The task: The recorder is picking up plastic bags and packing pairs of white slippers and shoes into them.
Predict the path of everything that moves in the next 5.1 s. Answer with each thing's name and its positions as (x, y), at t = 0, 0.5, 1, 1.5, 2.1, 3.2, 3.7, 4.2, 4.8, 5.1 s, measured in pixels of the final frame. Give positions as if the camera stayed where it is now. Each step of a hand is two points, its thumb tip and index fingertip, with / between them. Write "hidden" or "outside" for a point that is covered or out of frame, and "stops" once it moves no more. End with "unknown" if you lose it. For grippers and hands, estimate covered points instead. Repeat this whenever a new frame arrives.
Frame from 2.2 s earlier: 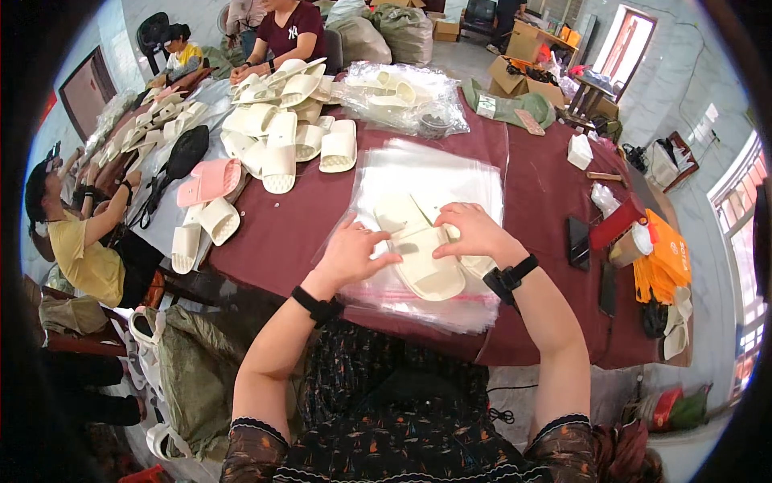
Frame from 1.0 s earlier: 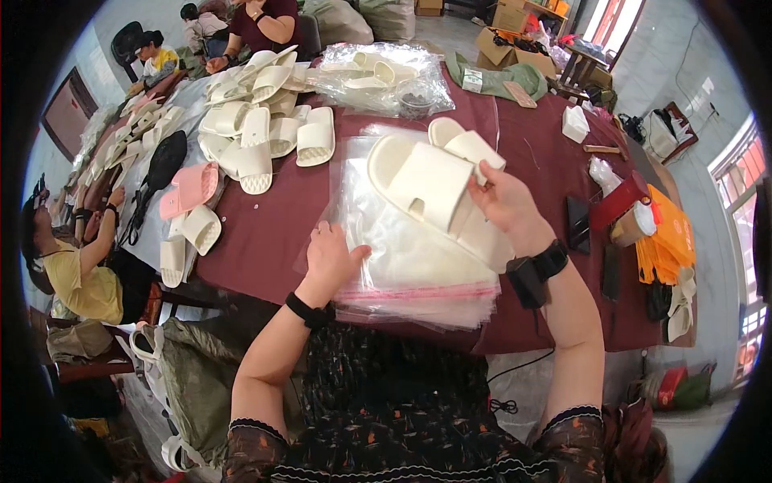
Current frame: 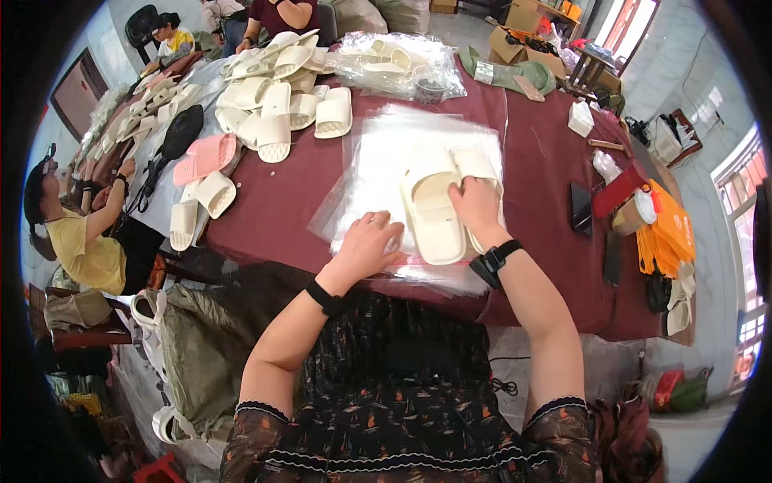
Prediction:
pair of white slippers: (451, 205) (517, 188) (544, 262) (511, 274) (519, 273) (449, 304) (461, 290) (459, 293) (457, 279) (450, 256)
clear plastic bag: (410, 196) (410, 196) (428, 201) (423, 200) (425, 199) (427, 193) (433, 189) (433, 188) (431, 196) (437, 203)
left hand: (397, 254)/(398, 229) (401, 267)/(405, 241) (406, 250)/(407, 242) (405, 238)/(397, 236) (400, 242)/(400, 235) (407, 226)/(407, 224) (417, 228)/(415, 216) (418, 234)/(420, 226) (435, 231)/(443, 223) (447, 235)/(459, 225)
right hand: (452, 187)/(463, 193) (534, 186)/(526, 201) (559, 263)/(552, 256) (529, 272)/(523, 265) (539, 274)/(532, 267) (461, 304)/(472, 302) (467, 283)/(479, 285) (463, 284)/(475, 287) (459, 257)/(472, 263) (451, 241)/(461, 242)

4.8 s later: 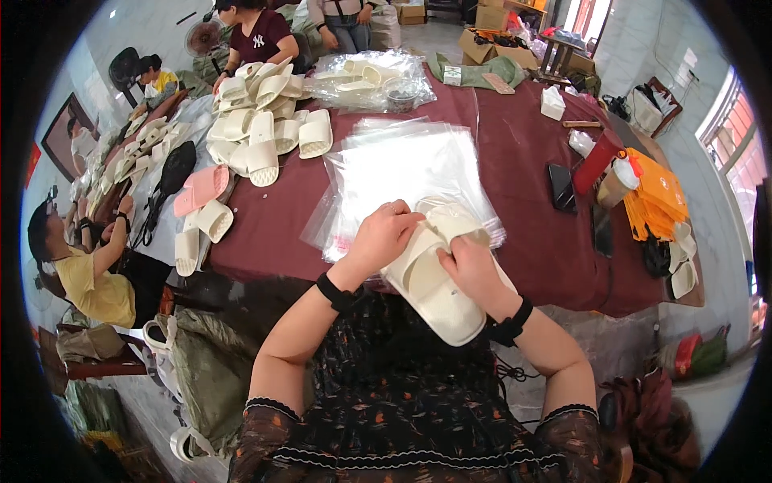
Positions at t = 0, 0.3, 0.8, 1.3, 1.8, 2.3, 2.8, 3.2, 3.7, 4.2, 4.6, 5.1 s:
pair of white slippers: (444, 268) (435, 247) (422, 214) (400, 186) (406, 188) (393, 194) (394, 183) (393, 185) (410, 189) (410, 189) (417, 188) (409, 192)
clear plastic bag: (404, 191) (408, 195) (411, 201) (397, 191) (401, 194) (395, 202) (395, 193) (394, 196) (406, 201) (407, 198) (410, 200) (407, 207)
stack of clear plastic bags: (403, 196) (403, 196) (403, 196) (403, 196) (403, 196) (403, 196) (403, 196) (403, 196) (403, 196) (403, 196) (412, 198) (412, 209)
left hand: (414, 224)/(422, 216) (425, 225)/(435, 215) (426, 251)/(440, 239) (364, 200)/(404, 197) (407, 220)/(384, 179) (423, 235)/(442, 218) (336, 197)/(368, 189) (337, 208)/(397, 204) (382, 237)/(369, 214) (363, 253)/(364, 222) (343, 207)/(337, 202) (339, 227)/(335, 229)
right hand: (442, 247)/(457, 251) (434, 233)/(444, 234) (426, 213)/(432, 206) (407, 172)/(418, 183) (408, 187)/(413, 183) (394, 204)/(403, 192) (404, 168)/(411, 177) (402, 172)/(410, 179) (407, 172)/(417, 174) (405, 171)/(414, 169) (413, 168)/(423, 169) (402, 181)/(414, 178)

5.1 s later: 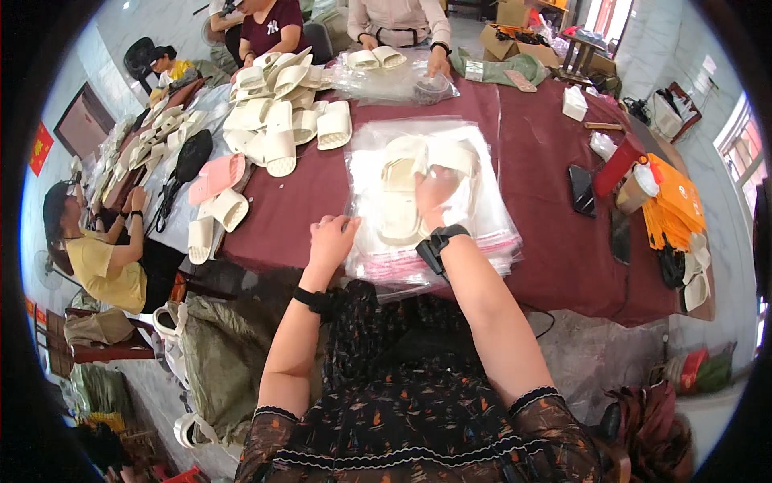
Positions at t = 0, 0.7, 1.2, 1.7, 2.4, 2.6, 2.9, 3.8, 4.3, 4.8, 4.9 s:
pair of white slippers: (425, 187) (420, 192) (427, 193) (422, 195) (399, 197) (406, 200) (411, 199) (389, 202) (388, 203) (392, 206) (395, 211)
clear plastic bag: (422, 203) (420, 204) (424, 205) (418, 205) (398, 208) (405, 212) (408, 209) (391, 211) stops
stack of clear plastic bags: (427, 205) (421, 208) (424, 207) (419, 207) (400, 213) (407, 216) stops
left hand: (353, 221)/(348, 223) (360, 214)/(350, 197) (365, 200)/(359, 206) (364, 206)/(367, 199) (348, 222)/(348, 217) (350, 224)/(346, 215) (329, 211)/(316, 197) (342, 258)/(336, 232) (324, 278)/(338, 266) (331, 273)/(335, 269) (331, 263)/(336, 261)
right hand: (418, 177)/(430, 173) (493, 223)/(504, 217) (483, 233)/(496, 236) (479, 236)/(493, 230) (473, 230)/(486, 217) (469, 239)/(481, 220) (479, 217)/(493, 199) (449, 190)/(456, 178) (470, 267)/(463, 260) (481, 250)/(477, 250) (480, 241)/(477, 244)

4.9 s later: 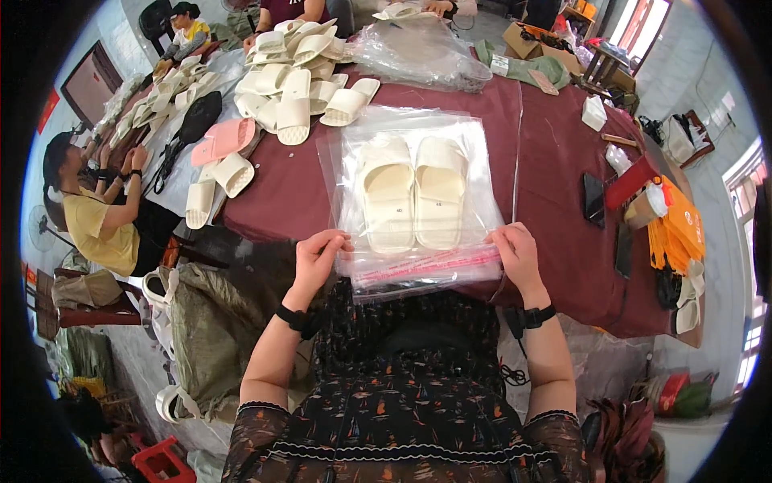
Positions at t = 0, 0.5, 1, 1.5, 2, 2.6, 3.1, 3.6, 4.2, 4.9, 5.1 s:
pair of white slippers: (414, 193) (424, 189) (424, 189) (424, 189) (424, 189) (424, 189) (424, 189) (425, 186) (427, 190) (426, 165) (427, 163)
clear plastic bag: (415, 196) (416, 186) (419, 187) (421, 188) (421, 188) (421, 188) (423, 185) (423, 183) (425, 187) (429, 162) (430, 160)
left hand: (341, 239)/(346, 238) (343, 219)/(340, 198) (402, 253)/(414, 225) (400, 251)/(412, 223) (405, 250)/(415, 223) (398, 248)/(401, 218) (374, 222)/(355, 203) (373, 199)/(368, 198) (404, 201)/(404, 198) (382, 212)/(394, 195) (390, 208)/(403, 194)
right hand: (496, 236)/(493, 238) (486, 225)/(491, 231) (476, 224)/(490, 207) (434, 248)/(445, 214) (471, 227)/(486, 203) (435, 222)/(451, 202) (446, 218)/(462, 201) (446, 218)/(462, 202) (450, 217)/(470, 198) (447, 213)/(470, 191) (433, 210)/(461, 193)

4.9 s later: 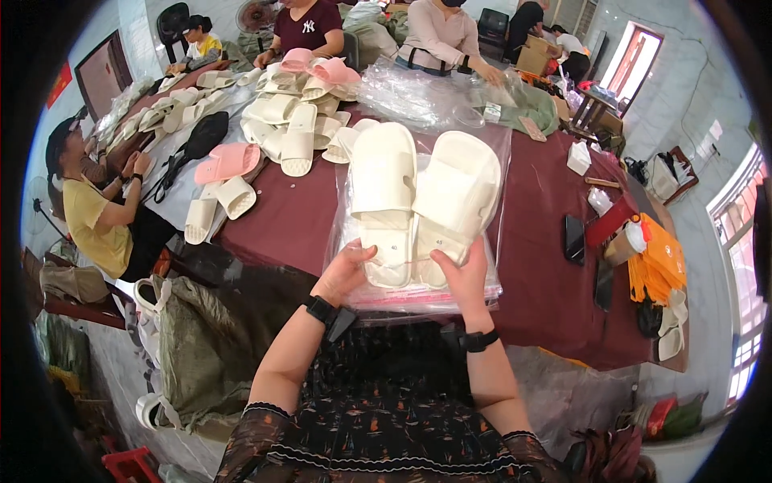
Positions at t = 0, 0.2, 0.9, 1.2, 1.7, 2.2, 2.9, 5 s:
pair of white slippers: (420, 205) (421, 203) (363, 202) (201, 274) (247, 356) (213, 358) (265, 352) hidden
clear plastic bag: (422, 203) (423, 201) (367, 199) (205, 279) (248, 358) (215, 360) (265, 352) hidden
white slipper: (200, 220) (200, 220) (200, 220) (200, 220) (200, 220) (200, 220) (200, 220) (257, 157)
white slipper: (234, 197) (234, 197) (234, 197) (234, 197) (234, 197) (234, 197) (234, 197) (252, 208)
left hand: (377, 246)/(388, 231) (384, 243)/(397, 230) (333, 247)/(343, 228) (203, 327)/(192, 312) (255, 389)/(248, 382) (229, 401)/(215, 388) (252, 351)/(251, 350) (245, 175)/(245, 172)
right hand: (437, 250)/(459, 231) (424, 246)/(450, 232) (436, 267)/(433, 250) (433, 269)/(431, 246) (432, 269)/(430, 247) (433, 267)/(432, 246) (436, 267)/(433, 245) (425, 278)/(429, 254)

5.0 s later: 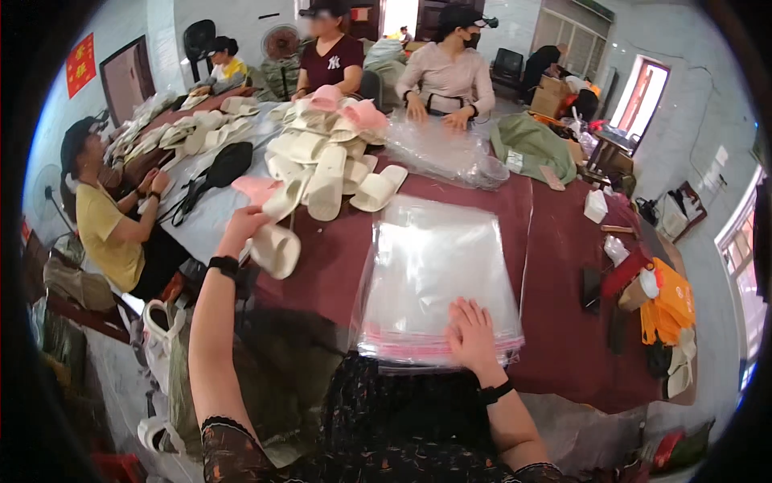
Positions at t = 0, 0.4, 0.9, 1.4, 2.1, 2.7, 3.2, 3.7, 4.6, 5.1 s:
white slipper: (283, 199) (343, 232) (467, 270) (468, 282) (461, 279) (474, 243) (456, 247) (460, 252) stops
white slipper: (275, 250) (309, 255) (425, 272) stops
left hand: (270, 216)/(269, 212) (306, 203)/(312, 203) (429, 232)/(440, 240) (429, 335)/(413, 293) (433, 339)/(415, 296) (431, 337)/(414, 294) (430, 340)/(414, 297) (423, 327)/(415, 289) (331, 163)/(318, 145) (310, 157)/(308, 161)
right hand: (448, 331)/(453, 308) (447, 329)/(452, 306) (443, 328)/(449, 307) (454, 323)/(453, 309) (474, 288)/(481, 290) (496, 244)/(497, 239) (478, 253)/(477, 239) (432, 312)/(444, 282) (430, 332)/(443, 302) (427, 332)/(439, 302)

